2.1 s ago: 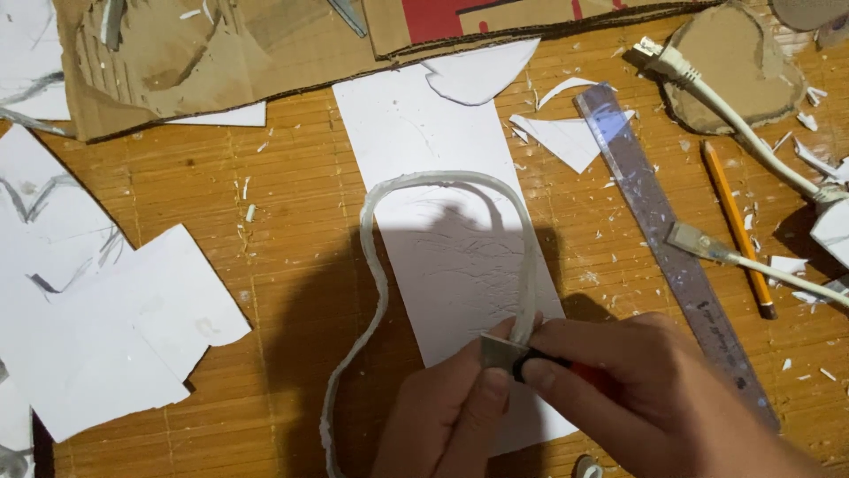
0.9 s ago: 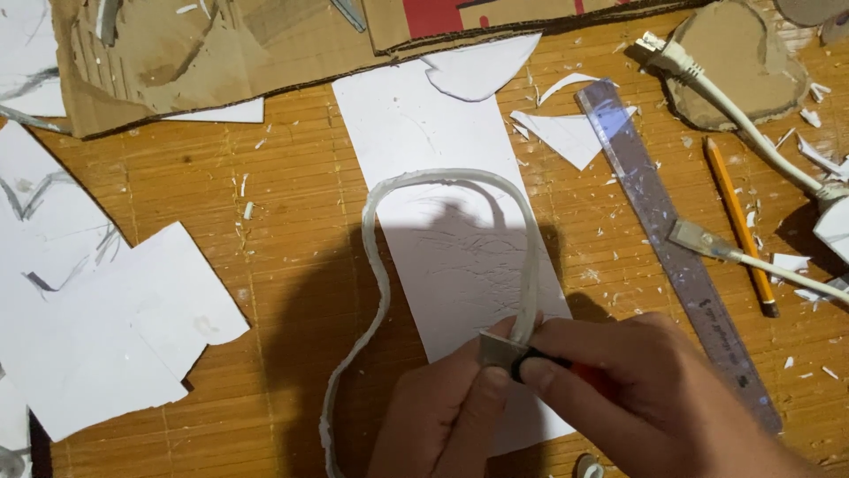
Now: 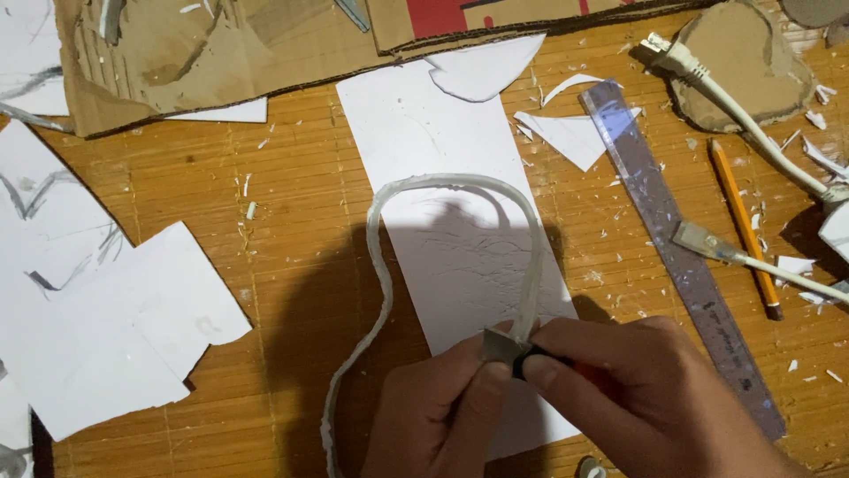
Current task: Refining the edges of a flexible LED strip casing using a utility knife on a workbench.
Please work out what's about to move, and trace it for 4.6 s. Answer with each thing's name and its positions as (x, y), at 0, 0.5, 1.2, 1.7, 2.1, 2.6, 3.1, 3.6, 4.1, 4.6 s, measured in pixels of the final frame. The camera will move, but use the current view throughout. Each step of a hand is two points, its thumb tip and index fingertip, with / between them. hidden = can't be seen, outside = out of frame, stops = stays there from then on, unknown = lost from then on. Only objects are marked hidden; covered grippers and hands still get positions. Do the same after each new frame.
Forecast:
translucent white flexible LED strip: (375, 208) (375, 209) (360, 208) (351, 207) (351, 207) (349, 209) (346, 213) (351, 224) (359, 228) (360, 229)
left hand: (506, 361)/(555, 355) (504, 359)/(540, 371) (505, 362)/(512, 348) (499, 352)/(522, 337) (501, 357)/(508, 367) (501, 351)/(507, 371) (500, 354)/(498, 372) (502, 368)/(515, 374) (513, 380)/(514, 380) (513, 375)/(516, 373)
right hand: (527, 369)/(588, 407) (528, 365)/(587, 403) (512, 360)/(551, 403) (518, 344)/(552, 389) (517, 351)/(553, 396) (518, 343)/(559, 389) (518, 347)/(555, 386) (515, 358)/(552, 393) (515, 366)/(565, 402) (515, 363)/(562, 400)

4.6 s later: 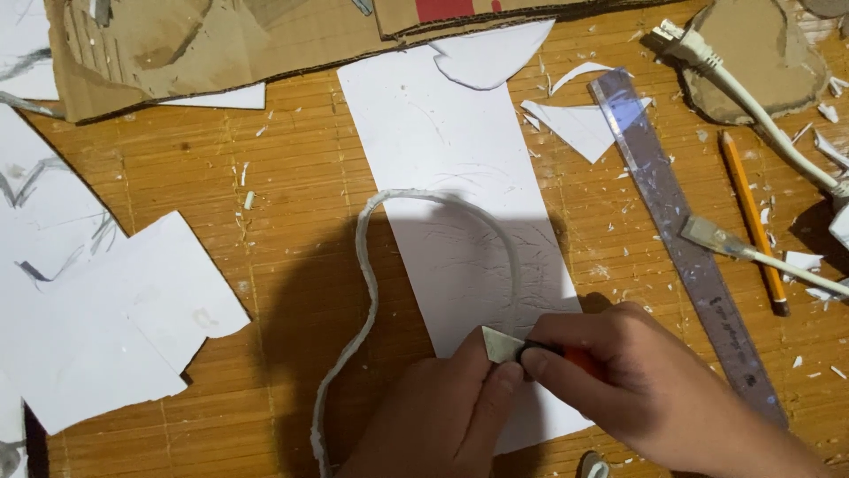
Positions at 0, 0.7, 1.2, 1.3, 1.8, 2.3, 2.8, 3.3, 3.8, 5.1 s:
orange and black utility knife: (552, 353) (552, 342) (553, 340) (549, 336) (548, 342) (545, 341) (543, 344) (547, 341) (550, 340) (555, 334)
left hand: (519, 372)/(522, 370) (519, 366)/(518, 363) (514, 360)/(498, 361) (510, 355)/(497, 356) (506, 355)/(513, 362) (506, 352)/(499, 378) (509, 359)/(506, 373) (509, 357)/(502, 378) (512, 356)/(496, 385) (505, 345)/(510, 374)
right hand: (520, 360)/(568, 398) (521, 346)/(540, 386) (523, 347)/(538, 380) (522, 345)/(522, 371) (520, 346)/(531, 376) (519, 344)/(545, 376) (516, 349)/(547, 381) (518, 345)/(549, 379) (523, 344)/(563, 383) (531, 331)/(575, 374)

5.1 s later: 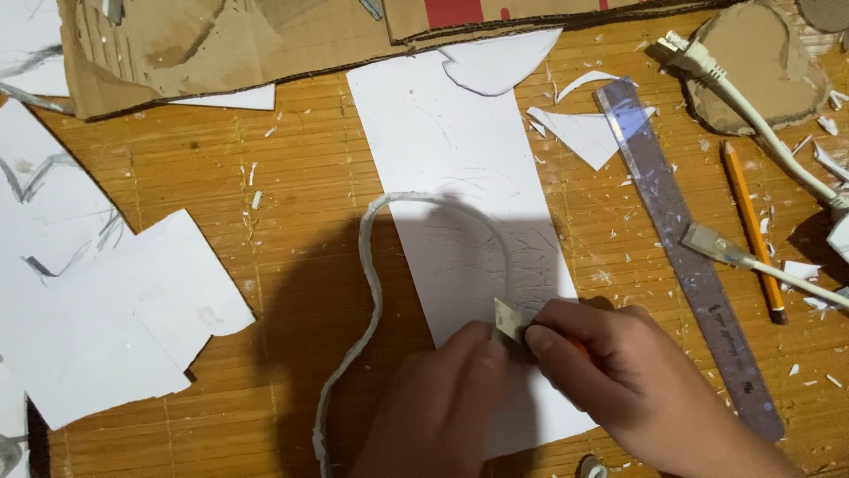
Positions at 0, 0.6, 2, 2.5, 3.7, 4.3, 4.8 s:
translucent white flexible LED strip: (366, 224) (285, 220) (346, 203) (372, 207) stops
orange and black utility knife: (556, 339) (549, 331) (542, 358) (541, 353) (540, 354) (535, 354) (545, 358)
left hand: (506, 349)/(511, 377) (465, 321)/(474, 326) (477, 326)/(487, 331) (491, 337)/(521, 311) (500, 353)/(540, 329) (494, 348)/(533, 343) (501, 360)/(528, 309)
right hand: (532, 335)/(575, 378) (540, 328)/(570, 383) (516, 368)/(564, 402) (512, 359)/(515, 396) (510, 362)/(538, 399) (508, 361)/(532, 392) (517, 365)/(528, 400)

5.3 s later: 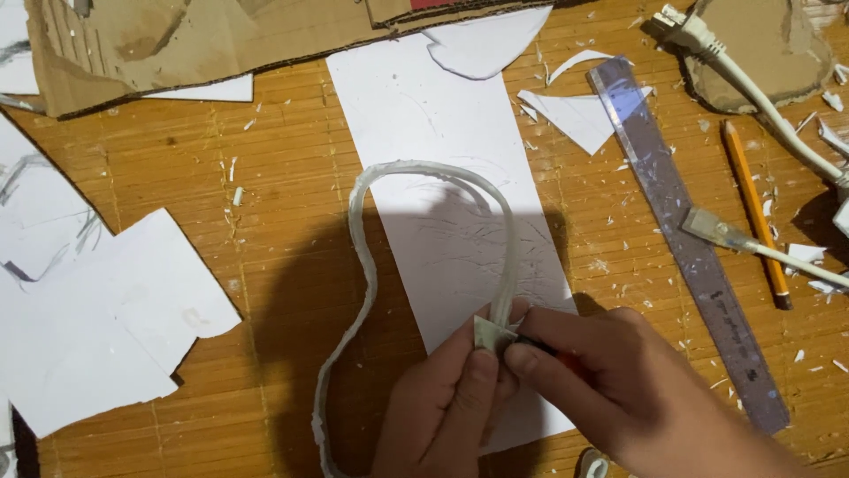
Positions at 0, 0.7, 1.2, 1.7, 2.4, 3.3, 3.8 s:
translucent white flexible LED strip: (356, 200) (356, 200) (356, 199) (356, 199) (343, 198) (336, 176) (344, 191)
orange and black utility knife: (537, 349) (535, 345) (536, 347) (536, 343) (528, 368) (537, 377) (610, 341)
left hand: (492, 353)/(524, 304) (482, 343)/(532, 318) (492, 351)/(522, 292) (486, 345)/(523, 294) (509, 345)/(501, 355) (469, 304)/(480, 309) (498, 320)/(459, 363)
right hand: (508, 357)/(528, 394) (505, 351)/(494, 380) (506, 357)/(543, 392) (506, 350)/(528, 392) (525, 404)/(539, 396) (542, 409)/(552, 407) (558, 332)/(576, 353)

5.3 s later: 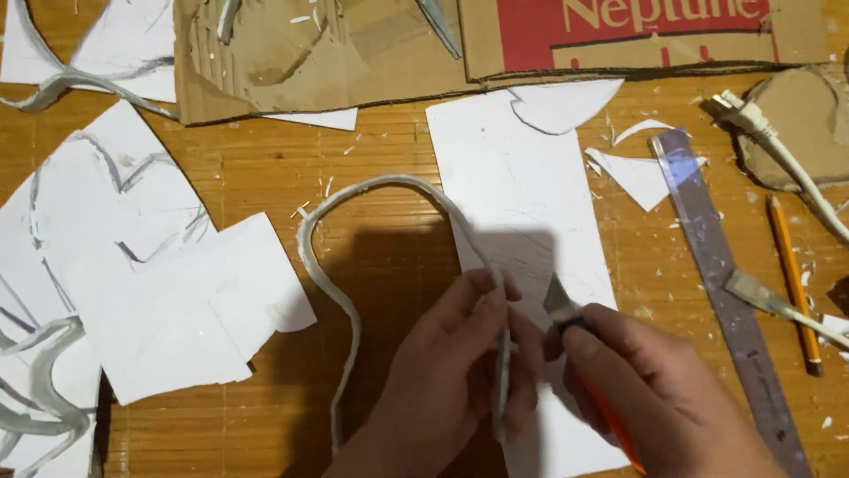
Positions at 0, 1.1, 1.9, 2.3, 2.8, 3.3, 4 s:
translucent white flexible LED strip: (305, 231) (365, 190) (404, 173) (397, 184) (443, 246) (434, 230) (439, 269)
orange and black utility knife: (588, 358) (593, 350) (588, 344) stops
left hand: (502, 296)/(518, 297) (521, 316)/(550, 287) (536, 325)/(564, 278) (529, 332)/(560, 307) (541, 332)/(568, 290) (537, 329)/(575, 311) (538, 330)/(561, 294)
right hand: (568, 338)/(572, 383) (568, 360)/(568, 369) (560, 347)/(561, 363) (551, 348)/(543, 358) (556, 348)/(575, 381) (557, 347)/(594, 386) (550, 345)/(586, 386)

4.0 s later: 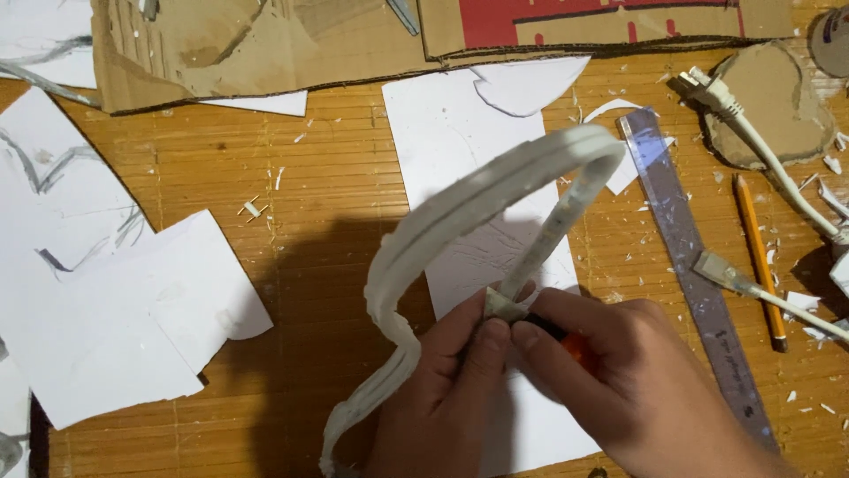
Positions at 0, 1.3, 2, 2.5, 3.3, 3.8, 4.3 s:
translucent white flexible LED strip: (394, 266) (366, 214) (371, 157) (381, 161) (379, 157) (376, 140) (375, 147)
left hand: (500, 326)/(525, 286) (491, 315)/(503, 282) (502, 317)/(529, 299) (499, 318)/(524, 295) (497, 315)/(519, 292) (500, 319)/(525, 289) (498, 319)/(521, 296)

